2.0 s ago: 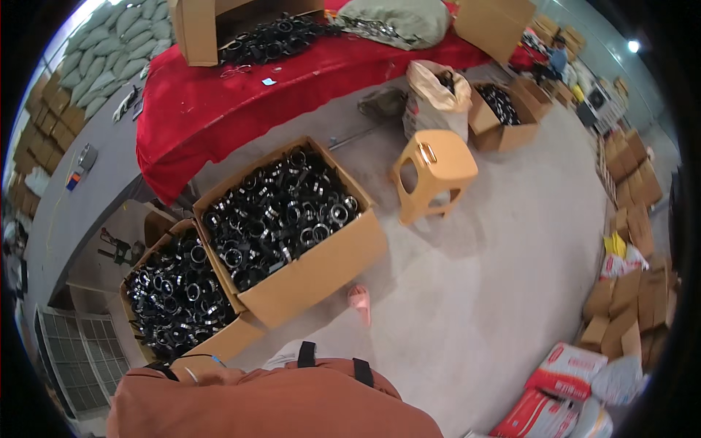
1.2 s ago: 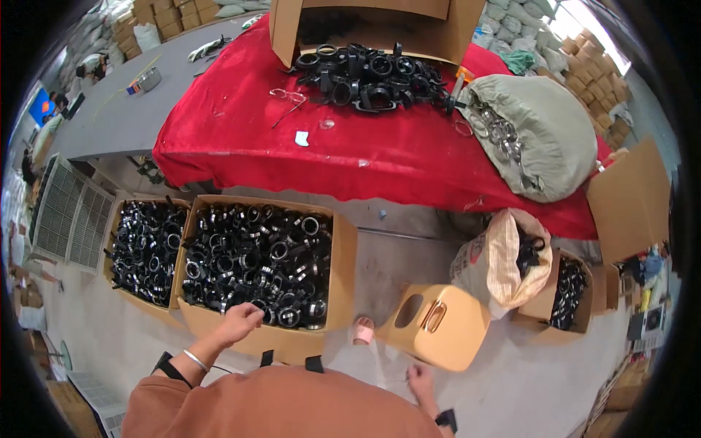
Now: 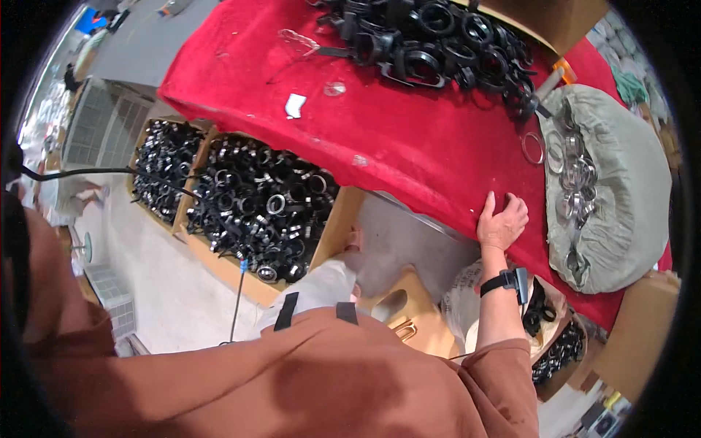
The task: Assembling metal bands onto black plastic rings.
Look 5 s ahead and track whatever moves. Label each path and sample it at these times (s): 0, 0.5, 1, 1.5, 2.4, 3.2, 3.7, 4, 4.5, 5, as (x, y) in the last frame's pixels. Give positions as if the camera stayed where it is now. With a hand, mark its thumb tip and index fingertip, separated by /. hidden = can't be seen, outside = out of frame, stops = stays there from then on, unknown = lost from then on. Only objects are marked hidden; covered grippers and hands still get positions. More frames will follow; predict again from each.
orange plastic stool: (407, 321) (407, 321) (387, 356) hidden hidden hidden hidden hidden hidden hidden
thin-framed eyeglasses: (298, 44) (298, 44) (298, 44) (298, 44) (298, 44) (298, 44) (298, 44) (298, 44) (302, 51) (259, 55)
right hand: (493, 197)/(512, 197) (485, 212)/(504, 206) (448, 310)/(449, 309) (423, 297)/(424, 301) (425, 299)/(426, 304) (484, 278)/(484, 277) (516, 234)/(517, 233) (513, 229)/(515, 230) stops

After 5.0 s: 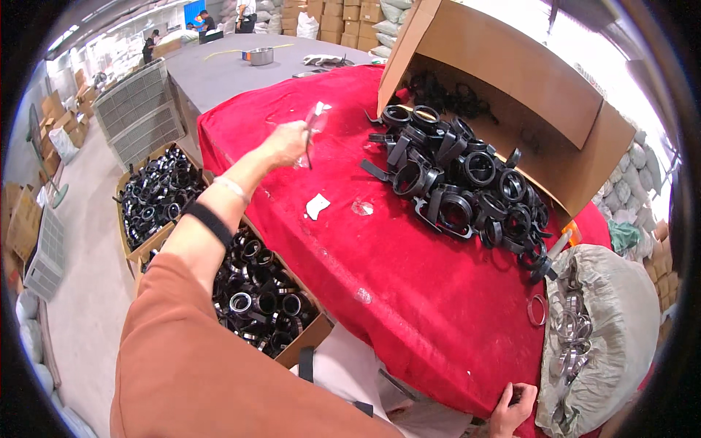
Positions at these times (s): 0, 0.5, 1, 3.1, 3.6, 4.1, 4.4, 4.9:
thin-framed eyeglasses: (314, 126) (382, 416) (417, 416) hidden hidden hidden hidden hidden
left hand: (314, 139)/(312, 145) (390, 413)/(385, 408) (391, 406)/(390, 396) (431, 408)/(382, 387) (416, 417)/(386, 386) (478, 377)/(501, 315) (622, 387)/(628, 302) (610, 290)/(610, 328)
right hand: (512, 386)/(518, 387) (429, 414)/(429, 404) (452, 405)/(453, 400) unknown

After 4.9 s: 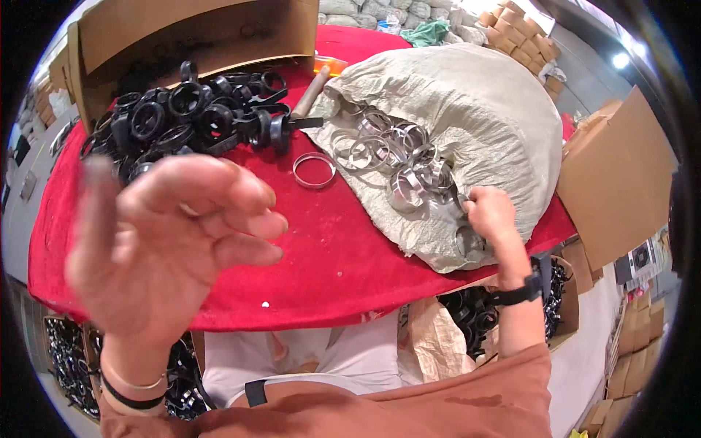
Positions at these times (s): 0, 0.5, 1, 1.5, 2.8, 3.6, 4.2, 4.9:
grey-green woven sack of metal bands: (444, 148) (467, 148) (451, 154) (449, 158) (435, 152) (421, 150) (442, 147) (428, 143)
left hand: (91, 166)/(204, 176) (351, 207)/(366, 218) (408, 258)/(427, 207) (400, 270)/(407, 239) (405, 272)/(407, 241) (416, 288)/(431, 255) (436, 275)/(432, 235) (359, 240)/(354, 217)
right hand: (465, 201)/(472, 198) (580, 187)/(577, 195) (490, 185)/(495, 171) (460, 209)/(468, 202) (501, 149)/(499, 153) (567, 188)/(569, 183) (475, 153)/(489, 153) (412, 126)/(422, 124)

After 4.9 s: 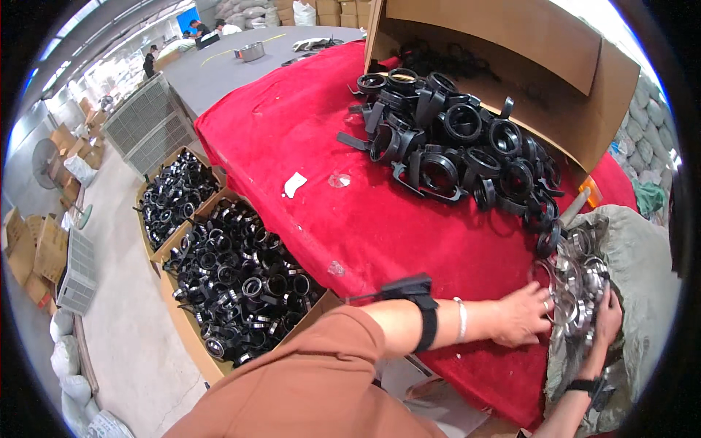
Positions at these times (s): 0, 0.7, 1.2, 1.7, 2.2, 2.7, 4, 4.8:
grey-green woven sack of metal bands: (602, 307) (617, 319) stops
black plastic ring with bracket: (482, 161) (482, 161) (482, 161) (482, 161) (482, 161) (482, 161) (462, 177) (470, 184)
black plastic ring with bracket: hidden (545, 228) (545, 228) (548, 220) (565, 207) (535, 222) (500, 211) (500, 211)
shiny metal band: (541, 276) (541, 276) (541, 276) (541, 276) (541, 276) (541, 276) (515, 259) (503, 232)
shiny metal band: hidden (518, 279) (518, 299) stops
left hand: (532, 346)/(543, 328) (434, 279)/(442, 252) (445, 286)/(458, 263) (458, 326)/(465, 309) (479, 293)/(487, 268) (480, 239)/(479, 184) (469, 212)/(469, 195) (478, 222)/(483, 206)
right hand: (609, 289)/(612, 291) (518, 284)/(545, 256) (557, 273)/(573, 263) (532, 232)/(553, 215) (557, 217)/(568, 208) (540, 238)/(550, 220) (533, 253)/(528, 253) (525, 247)/(510, 247)

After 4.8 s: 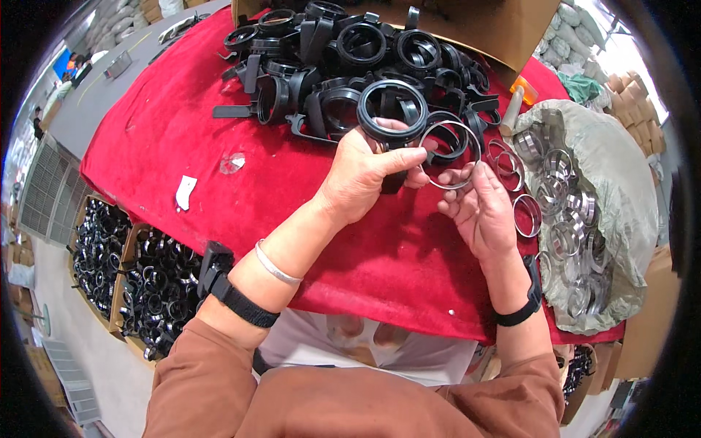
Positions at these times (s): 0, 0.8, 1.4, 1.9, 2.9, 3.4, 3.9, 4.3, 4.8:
black plastic ring with bracket: (392, 109) (406, 113) (419, 128) (430, 135) (433, 159) (432, 157) (438, 172) (336, 109) (192, 125)
shiny metal band: (449, 154) (453, 154) (447, 178) (487, 166) (438, 159) (443, 160) (441, 168) (345, 105) hidden
left hand: (421, 154)/(419, 131) (427, 165)/(421, 139) (436, 183)/(432, 159) (405, 127)/(427, 110) (413, 138)/(432, 115) (411, 133)/(426, 109) (426, 162)/(440, 130) (339, 141)/(306, 76) (243, 130)/(232, 101)
right hand: (484, 166)/(466, 171) (462, 186)/(448, 165) (446, 208)/(460, 152) (479, 197)/(509, 136) (434, 198)/(461, 124) (423, 198)/(460, 126) (426, 205)/(459, 143) (445, 195)/(479, 139) (435, 189)/(448, 159)

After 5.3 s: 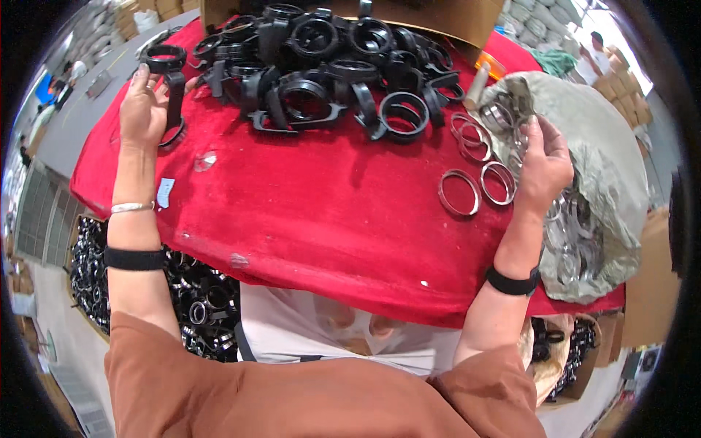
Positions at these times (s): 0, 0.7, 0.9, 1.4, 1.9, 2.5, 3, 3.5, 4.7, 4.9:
black plastic ring with bracket: (164, 59) (384, 135) (386, 138) (386, 138) (390, 142) (393, 146) (394, 151) (225, 123) (201, 119) (201, 119)
black plastic ring with bracket: (403, 114) (403, 114) (403, 114) (403, 114) (403, 114) (403, 114) (403, 114) (403, 114) (407, 82) (390, 69)
black plastic ring with bracket: (434, 107) (434, 107) (434, 107) (434, 107) (434, 107) (434, 107) (434, 107) (434, 107) (441, 145) (453, 127)
shiny metal band: (459, 193) (460, 182) (459, 184) (433, 192) (429, 192) (407, 149) (390, 151) (234, 126) (202, 121) (202, 121)
left hand: (148, 70)/(165, 61) (377, 137)/(396, 131) (388, 148)/(402, 130) (402, 173)/(414, 155) (409, 188)/(418, 159) (368, 116)/(405, 110) (378, 128)/(405, 117) (238, 143)/(223, 98) (412, 126)/(421, 123) (384, 93)/(402, 88)
right hand: (523, 119)/(526, 118) (453, 204)/(474, 155) (451, 207)/(479, 156) (441, 220)/(459, 180) (436, 217)/(454, 163) (411, 183)/(437, 116) (397, 190)/(422, 125) (502, 173)/(509, 157) (460, 139)/(459, 122) (491, 123)/(493, 103)

